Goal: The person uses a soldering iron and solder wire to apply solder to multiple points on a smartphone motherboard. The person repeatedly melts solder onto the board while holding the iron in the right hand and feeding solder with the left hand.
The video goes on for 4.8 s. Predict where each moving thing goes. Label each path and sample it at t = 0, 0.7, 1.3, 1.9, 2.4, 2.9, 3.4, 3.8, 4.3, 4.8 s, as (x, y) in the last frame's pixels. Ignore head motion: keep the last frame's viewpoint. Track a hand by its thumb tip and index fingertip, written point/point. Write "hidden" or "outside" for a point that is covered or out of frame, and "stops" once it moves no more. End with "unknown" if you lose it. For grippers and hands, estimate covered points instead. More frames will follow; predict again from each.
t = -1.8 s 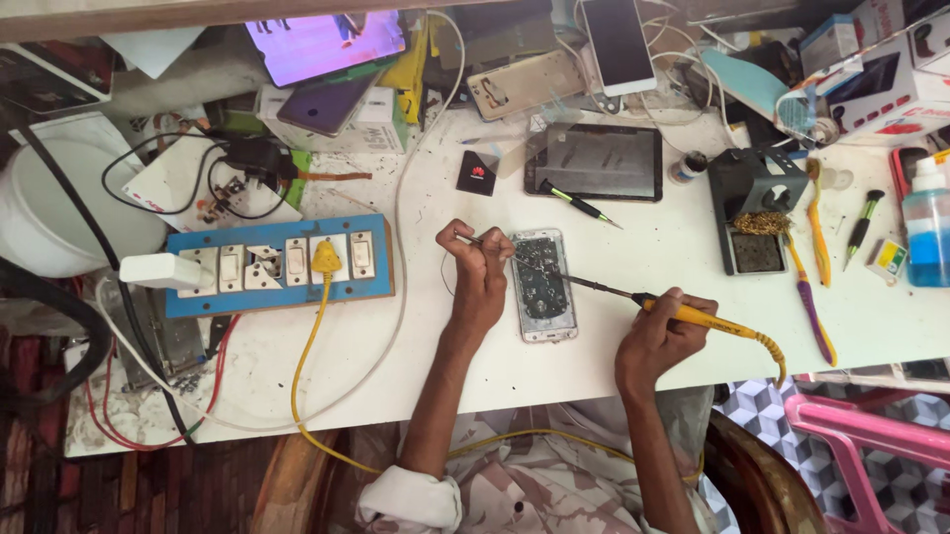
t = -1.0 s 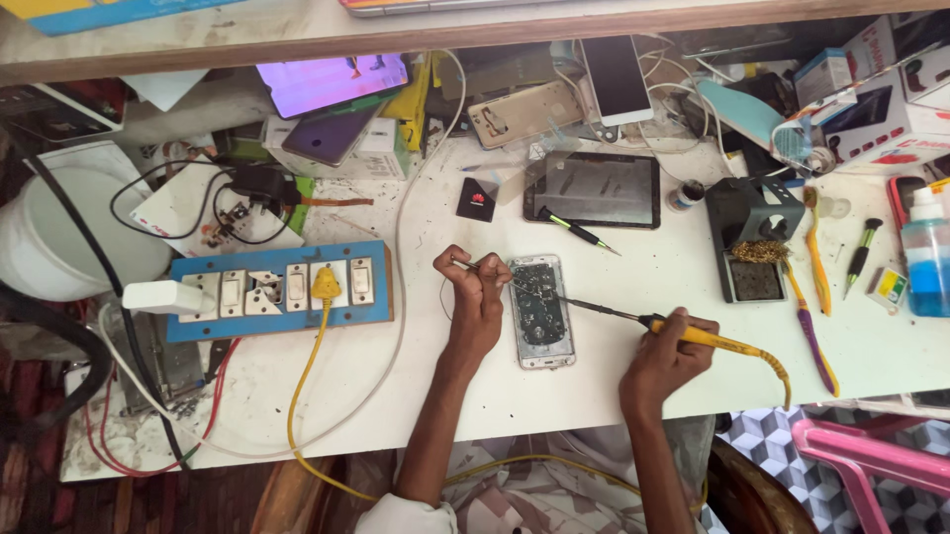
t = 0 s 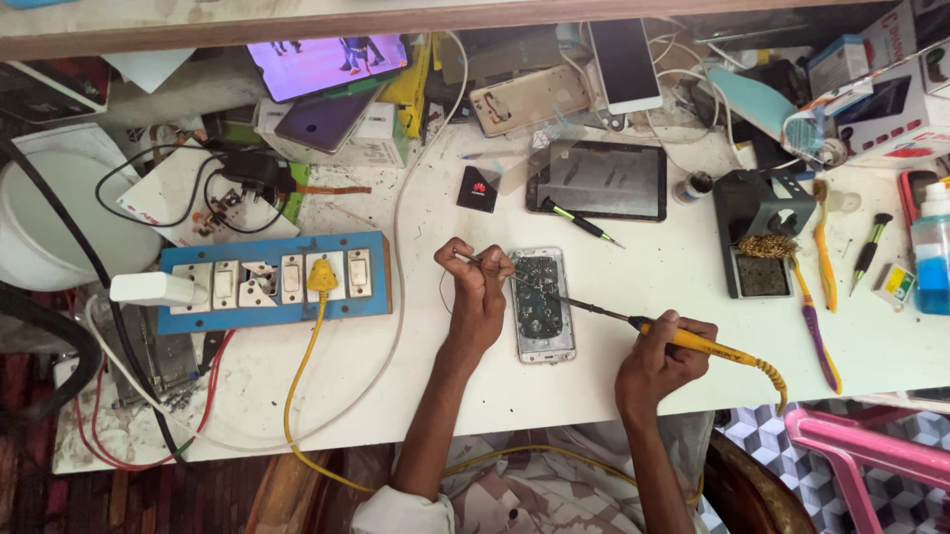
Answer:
yellow soldering iron: (658, 328) (667, 323) (668, 310) stops
right hand: (672, 314)/(667, 326) (680, 305)/(670, 320) (687, 294)/(671, 311) stops

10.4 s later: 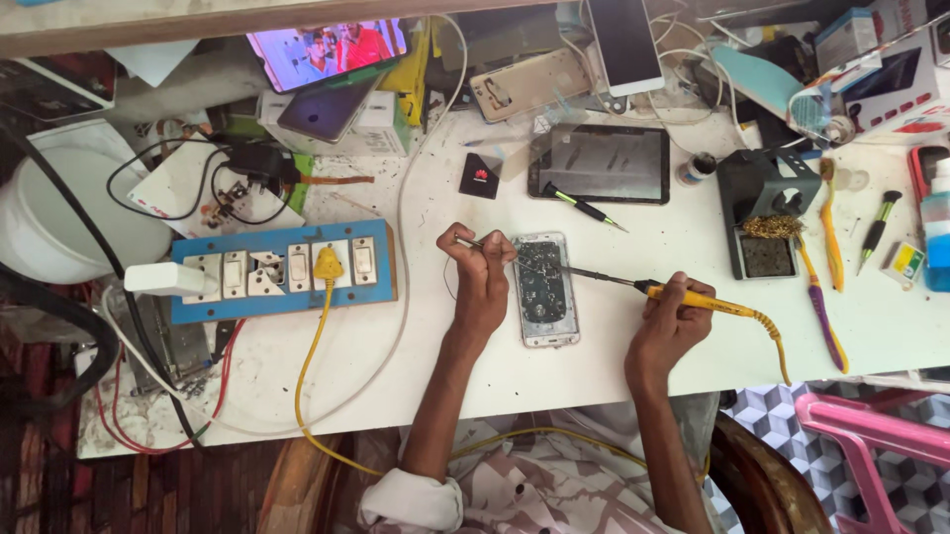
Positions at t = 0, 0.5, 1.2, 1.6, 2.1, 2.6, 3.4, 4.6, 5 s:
right hand: (681, 275)/(669, 288) (682, 276)/(671, 289) (680, 275)/(670, 290) (696, 287)/(681, 297) (694, 288)/(683, 297) (695, 286)/(683, 298) (691, 277)/(682, 290) stops

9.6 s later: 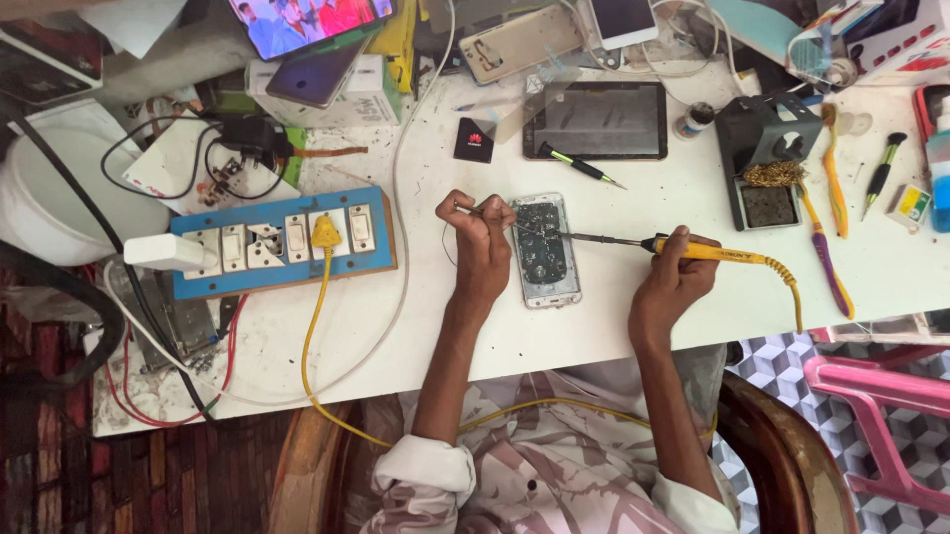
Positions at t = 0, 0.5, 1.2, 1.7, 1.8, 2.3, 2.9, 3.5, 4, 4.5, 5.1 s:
thin solder wire: (473, 211) (477, 213) (484, 221) (484, 223) (483, 223) (480, 224) (481, 221) (487, 222) (492, 224) (474, 214) (481, 223)
left hand: (495, 199)/(480, 203) (497, 201)/(479, 205) (503, 211)/(488, 214) (502, 214)/(487, 216) (500, 219)/(488, 217) (500, 214)/(485, 219) (501, 212)/(486, 217) (508, 214)/(489, 221) (511, 216)/(495, 223) (492, 204)/(479, 208) (499, 214)/(486, 215)

